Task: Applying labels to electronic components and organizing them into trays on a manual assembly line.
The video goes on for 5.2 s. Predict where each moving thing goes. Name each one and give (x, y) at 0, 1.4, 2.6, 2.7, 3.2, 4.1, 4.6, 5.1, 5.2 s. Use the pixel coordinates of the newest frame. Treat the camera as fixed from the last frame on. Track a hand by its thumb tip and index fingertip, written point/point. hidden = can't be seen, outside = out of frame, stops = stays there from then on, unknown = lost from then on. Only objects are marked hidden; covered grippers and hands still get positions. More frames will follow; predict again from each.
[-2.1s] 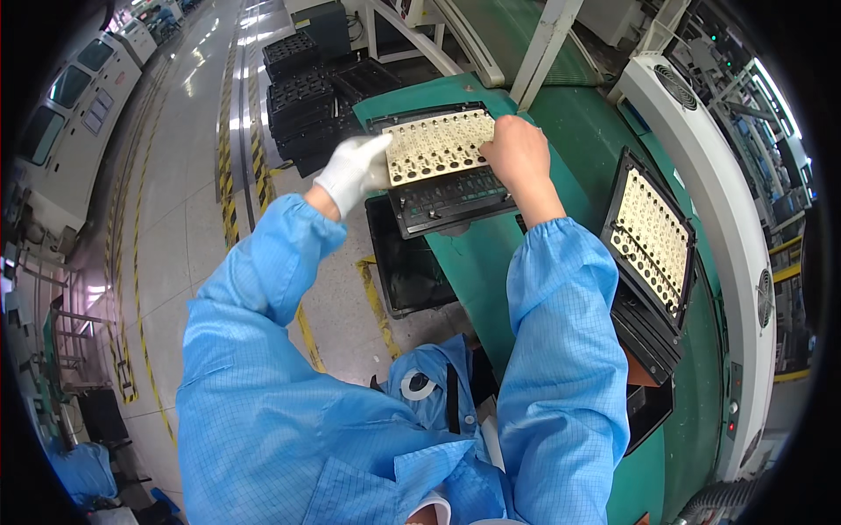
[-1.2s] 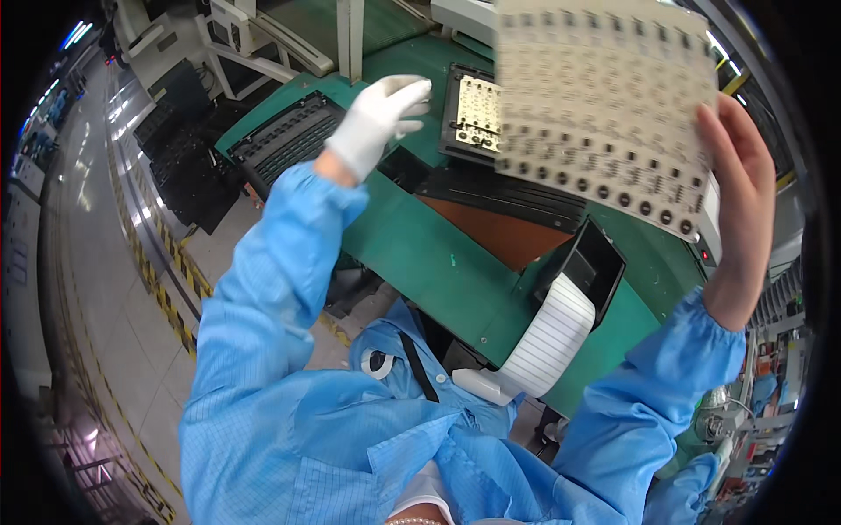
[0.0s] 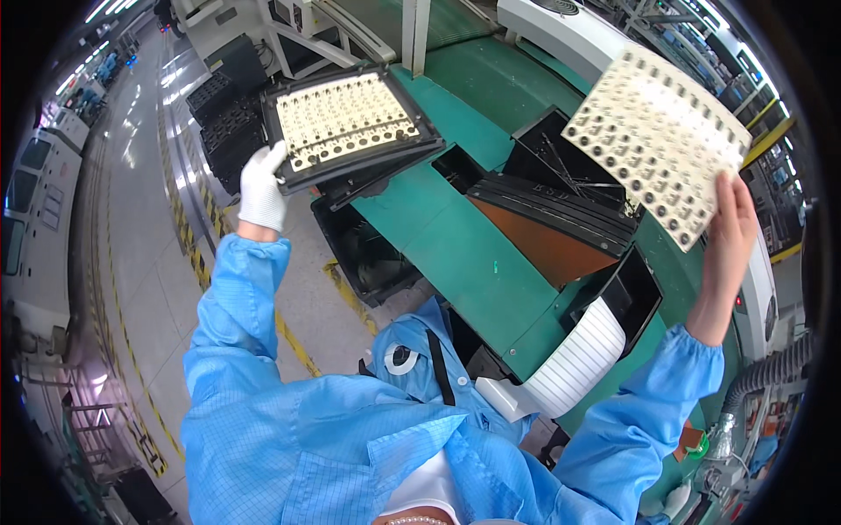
cream circuit board panel: (657, 142) (588, 148) (591, 154) (591, 157) (580, 170) (609, 133) (577, 150) (568, 147) (565, 145)
thin black retaining bar: (350, 133) hidden hidden hidden (373, 143) stops
left hand: (283, 143)/(296, 143) (572, 113)/(571, 50) (601, 117)/(581, 95) (604, 117)/(583, 94) (599, 130)/(587, 113) (539, 137)/(527, 144) (522, 131)/(514, 110) (523, 125)/(507, 108) (521, 124)/(506, 107)
right hand: (721, 178)/(713, 168) (625, 169)/(623, 158) (621, 177)/(621, 179) (623, 180)/(623, 180) (619, 190)/(623, 177) (693, 146)/(694, 139) (641, 119)/(642, 114) (672, 140)/(666, 124) (692, 166)/(687, 152)

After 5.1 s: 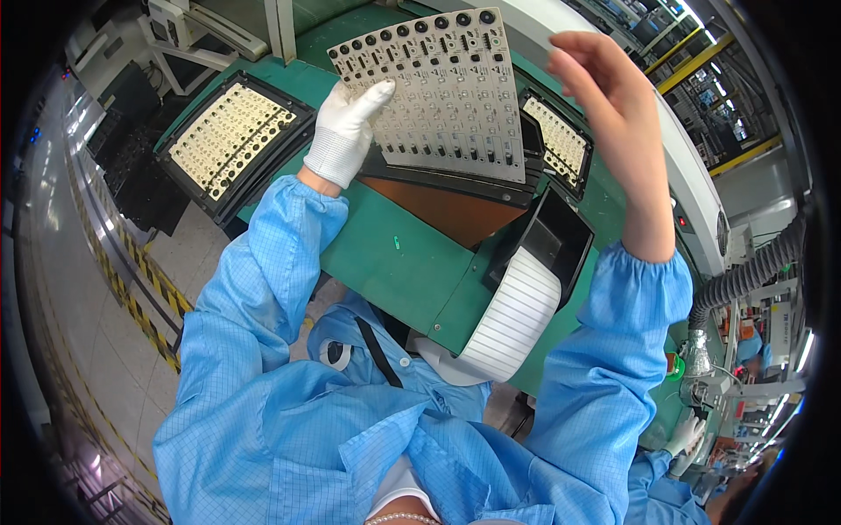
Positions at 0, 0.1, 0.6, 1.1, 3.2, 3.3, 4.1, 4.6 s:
cream circuit board panel: (438, 97) (433, 95) (446, 96) (463, 99) (389, 269) (386, 269) (367, 275) (367, 275)
thin black retaining bar: (247, 151) (247, 151) (247, 151) (247, 151) (247, 151) (247, 151) (247, 151) (230, 163)
left hand: (388, 85)/(373, 71) (386, 85)/(371, 71) (395, 81)/(384, 67) (423, 72)/(416, 68) (366, 224)/(354, 199) (365, 223)/(356, 201) (249, 184)/(245, 175) (206, 196)/(205, 182)
right hand: (564, 62)/(555, 46) (596, 86)/(588, 73) (634, 255)/(623, 247) (613, 194)/(600, 191) (479, 243)/(470, 239) (465, 238)/(457, 235) (312, 133)/(321, 128) (257, 138)/(256, 139)

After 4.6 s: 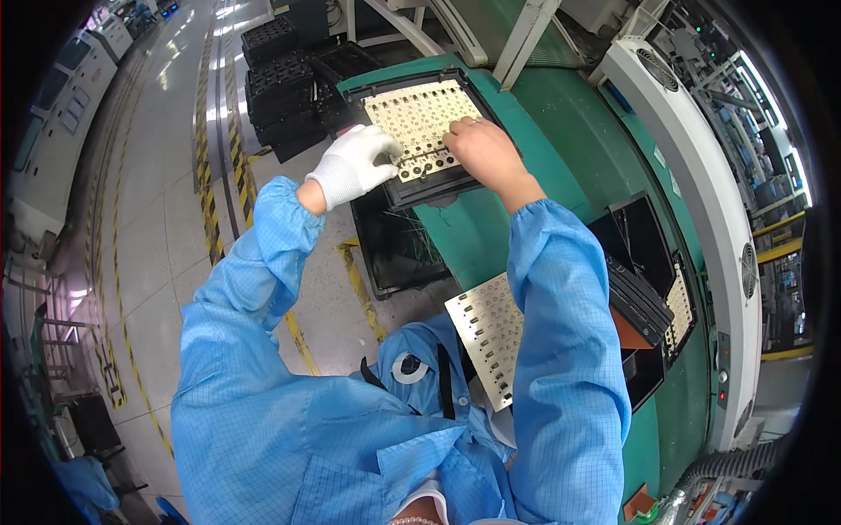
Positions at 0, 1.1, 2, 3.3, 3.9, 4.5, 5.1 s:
black carrier tray: (424, 133) (424, 133) (432, 132) (450, 143) stops
left hand: (389, 168)/(395, 154) (424, 192)/(429, 177) (363, 96)/(357, 83) (441, 80)/(434, 71) (456, 80)/(455, 59) (458, 82)/(453, 75) (398, 86)/(398, 73)
right hand: (461, 147)/(459, 146) (672, 274)/(672, 270) (492, 192)/(492, 157) (505, 144)/(513, 145) (498, 149)/(517, 156) (499, 154)/(517, 154) (489, 138)/(493, 135)

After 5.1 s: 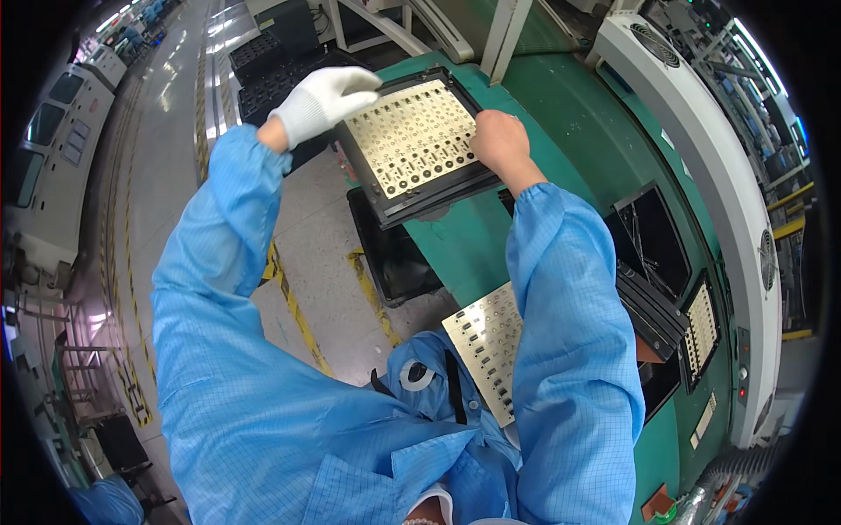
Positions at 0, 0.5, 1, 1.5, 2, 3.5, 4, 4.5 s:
cream circuit board panel: (415, 136) (413, 128) (372, 115) (419, 92) (650, 201) (664, 250) (668, 255) (697, 303)
left hand: (374, 99)/(375, 83) (367, 137)/(371, 145) (344, 185)/(353, 169) (353, 120)/(366, 116) (543, 162)/(547, 149) (632, 198)/(616, 184) (648, 198)/(629, 183) (635, 278)/(659, 158)
right hand: (481, 140)/(486, 136) (480, 120)/(488, 112) (413, 63)/(410, 54) (485, 60)/(497, 58) (687, 248)/(694, 254) (690, 281)/(681, 291) (691, 276)/(682, 288) (724, 292)/(706, 290)

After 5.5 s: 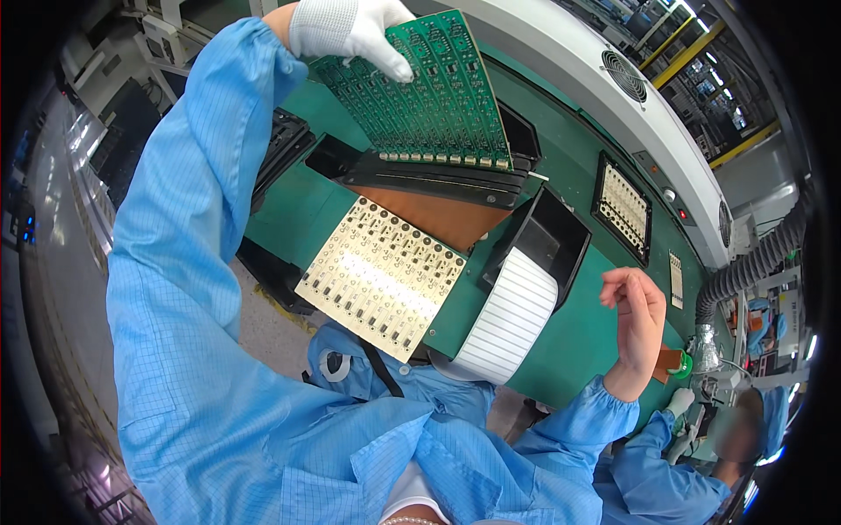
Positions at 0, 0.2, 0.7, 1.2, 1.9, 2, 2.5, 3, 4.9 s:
cream circuit board panel: (423, 94) (434, 90) (436, 91) (418, 213) (349, 222) (345, 223) (222, 49) (346, 53) (407, 49)
black carrier tray with circuit board: (623, 206) (623, 206) (623, 206) (623, 206) (623, 206) (623, 206) (623, 206) (623, 206) (635, 221)
left hand: (404, 82)/(416, 70) (420, 76)/(429, 67) (423, 78)/(436, 69) (371, 239)/(405, 210) (325, 289)/(342, 270) (321, 289)/(338, 267) (197, 84)/(198, 67) (348, 62)/(355, 58) (379, 41)/(382, 31)
right hand: (630, 278)/(606, 280) (626, 279)/(602, 283) (626, 283)/(602, 287) (609, 285)/(586, 288) (485, 233)/(483, 232) (475, 229)/(479, 226) (396, 169)/(400, 166) (522, 279)/(522, 231) (659, 265)/(657, 270)

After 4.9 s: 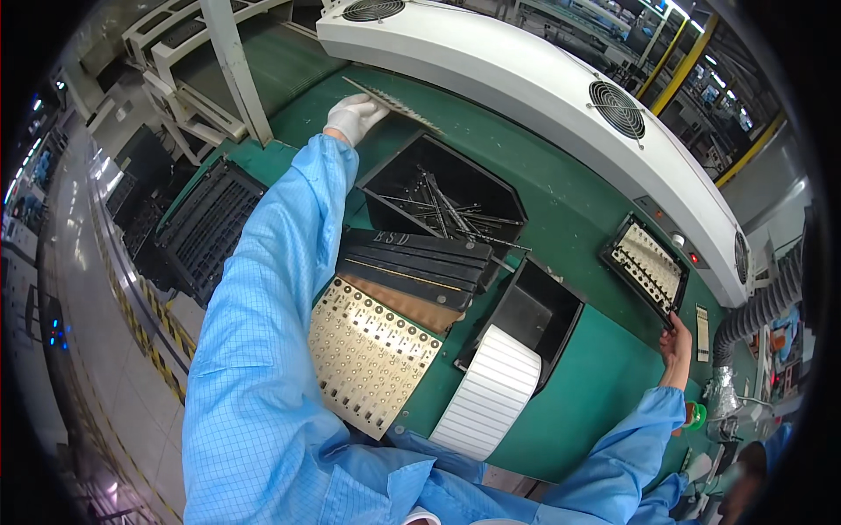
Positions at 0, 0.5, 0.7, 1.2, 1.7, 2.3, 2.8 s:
cream circuit board panel: (392, 105) (380, 131) (347, 143) stops
black carrier tray with circuit board: (647, 266) (653, 268) (653, 268) (643, 272) (680, 391) (207, 251) (208, 217)
left hand: (363, 99)/(366, 87) (348, 110)/(333, 106) (422, 82)/(423, 78) (605, 229)/(599, 227) (664, 329)/(656, 332) (161, 334)/(183, 306) (207, 282)/(203, 288)
right hand: (672, 312)/(671, 317) (678, 304)/(672, 311) (683, 305)/(679, 315) (674, 316)/(668, 324) (700, 415)/(692, 415) (366, 258)/(364, 237) (288, 174)/(286, 169)

